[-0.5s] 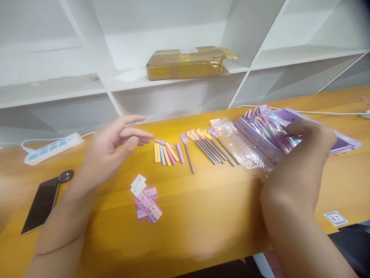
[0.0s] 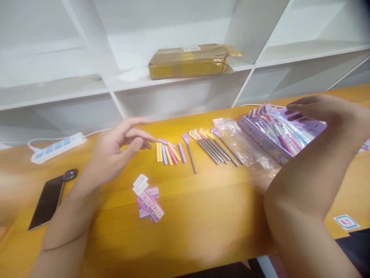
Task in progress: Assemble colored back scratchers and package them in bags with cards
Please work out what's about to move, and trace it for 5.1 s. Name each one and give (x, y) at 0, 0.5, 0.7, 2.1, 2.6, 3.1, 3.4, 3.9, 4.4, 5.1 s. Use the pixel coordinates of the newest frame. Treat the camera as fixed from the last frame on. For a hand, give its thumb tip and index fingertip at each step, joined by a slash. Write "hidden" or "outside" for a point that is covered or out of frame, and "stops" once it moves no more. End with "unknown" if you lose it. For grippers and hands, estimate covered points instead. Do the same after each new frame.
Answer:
yellow handle grip: (158, 152) (158, 152) (158, 152) (153, 149) (139, 124) (139, 131) (139, 131) (133, 118) (138, 126) (141, 126)
telescopic metal rod with yellow claw: (224, 149) (224, 149) (224, 149) (228, 141) (243, 93) (255, 81) hidden hidden hidden hidden
left hand: (146, 138)/(150, 125) (149, 138)/(152, 134) (154, 143)/(154, 146) (151, 156)/(147, 158) (127, 128)/(125, 137) (120, 139)/(132, 142) (119, 138)/(132, 141) (119, 130)/(130, 133) (126, 134)/(133, 137) (133, 135)/(140, 136)
right hand: (289, 109)/(283, 114) (234, 114)/(231, 114) (221, 122)/(223, 125) (216, 128)/(223, 132) (230, 83)/(237, 94) unknown

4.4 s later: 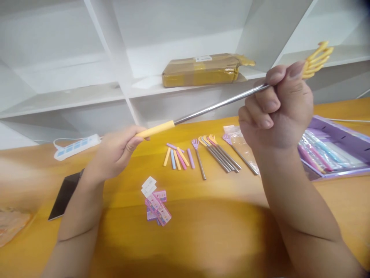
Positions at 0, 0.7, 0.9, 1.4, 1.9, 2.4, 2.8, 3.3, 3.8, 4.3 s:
yellow handle grip: (155, 130) (158, 130) (150, 137) (137, 137) (137, 138) (145, 143) (153, 144) (154, 145) (156, 147) (149, 142)
telescopic metal rod with yellow claw: (253, 91) (253, 92) (242, 98) (212, 115) (208, 123) (201, 130) (200, 132) (195, 135) (195, 135) (191, 124)
left hand: (142, 137)/(147, 139) (148, 138)/(153, 139) (149, 140)/(149, 144) (126, 141)/(116, 152) (130, 137)/(117, 153) (135, 145)/(125, 156) (140, 148)/(132, 157) (142, 149)/(134, 157) (144, 151)/(137, 159) (139, 150)/(130, 156)
right hand: (301, 59)/(271, 83) (317, 49)/(272, 89) (289, 58)/(256, 93) (246, 98)/(228, 116) (241, 108)/(220, 130) (224, 121)/(212, 140) (216, 124)/(205, 139) (207, 129)/(197, 142) (210, 135)/(198, 146) (216, 112)/(212, 121)

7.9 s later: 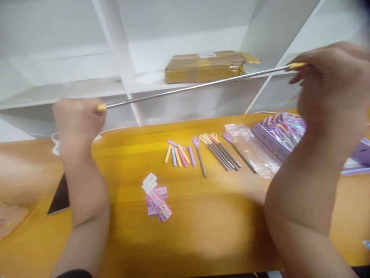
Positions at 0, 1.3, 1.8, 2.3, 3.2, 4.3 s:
yellow handle grip: (101, 108) (152, 125) (56, 109) (72, 108) (79, 107) (153, 127)
telescopic metal rod with yellow claw: (205, 84) (175, 122) (199, 88) (209, 84) (215, 80) (173, 124)
left hand: (96, 113)/(91, 119) (138, 128)/(141, 136) (65, 105)/(51, 117) (73, 113)/(62, 118) (82, 112)/(72, 117) (142, 130)/(145, 136)
right hand: (291, 77)/(265, 73) (199, 119)/(188, 124) (326, 67)/(301, 71) (342, 73)/(318, 63) (365, 64)/(346, 47) (193, 125)/(191, 128)

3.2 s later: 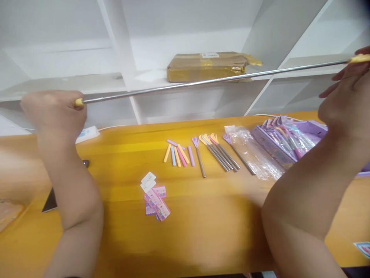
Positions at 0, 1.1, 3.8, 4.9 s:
yellow handle grip: (79, 102) (154, 126) (130, 114) (159, 131)
telescopic metal rod with yellow claw: (220, 80) (174, 124) (208, 87) (185, 123)
left hand: (81, 107)/(71, 112) (143, 128)/(145, 135) (125, 121)/(127, 128) (160, 133)/(152, 141)
right hand: (368, 70)/(350, 53) (194, 125)/(193, 128) unknown

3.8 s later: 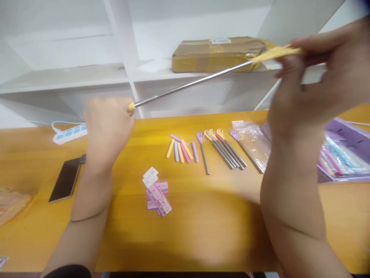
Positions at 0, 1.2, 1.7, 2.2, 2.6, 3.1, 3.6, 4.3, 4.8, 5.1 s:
yellow handle grip: (131, 107) (161, 125) (162, 129) (163, 127) (168, 125) (186, 126) hidden hidden hidden hidden
telescopic metal rod with yellow claw: (217, 75) (189, 117) (186, 126) (186, 120) (190, 108) (211, 106) (204, 77) (255, 40) (221, 112) (198, 124)
clear plastic bag: hidden (264, 148) (255, 142) (279, 126) (256, 91) (208, 89) (184, 92) (147, 90) (124, 82) (126, 86)
left hand: (125, 114)/(128, 122) (162, 127)/(153, 135) (165, 130)/(159, 139) (164, 128)/(171, 126) (182, 129)/(179, 134) (198, 147)/(191, 150) (201, 135)/(183, 141) (169, 99)/(163, 110) (141, 89)/(137, 102) (139, 96)/(140, 103)

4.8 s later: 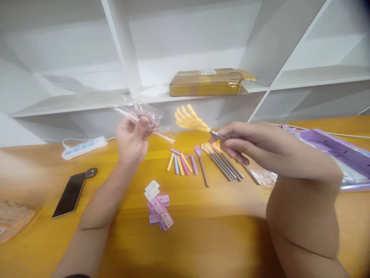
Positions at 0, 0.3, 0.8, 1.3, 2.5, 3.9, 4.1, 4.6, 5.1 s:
telescopic metal rod with yellow claw: (209, 130) (193, 140) (196, 132) (196, 132) (181, 134) (136, 110) (138, 109) (151, 106) (145, 100)
clear plastic bag: (136, 112) (137, 115) (140, 118) (139, 119) (135, 103) (141, 109) (143, 109) (151, 104) (144, 97)
left hand: (148, 117)/(143, 124) (147, 123)/(147, 125) (154, 121)/(149, 129) (160, 122)/(154, 126) (187, 138)/(184, 134) (193, 143)/(191, 144) (193, 144)/(191, 144) (198, 148)/(188, 147) (195, 145)/(186, 143)
right hand: (223, 145)/(216, 148) (208, 149)/(210, 159) (208, 139)/(215, 151) (210, 138)/(216, 149) (191, 141)/(184, 118) (186, 151)/(201, 150) (187, 152)/(198, 147) (186, 155)/(190, 144) (190, 141)/(193, 145)

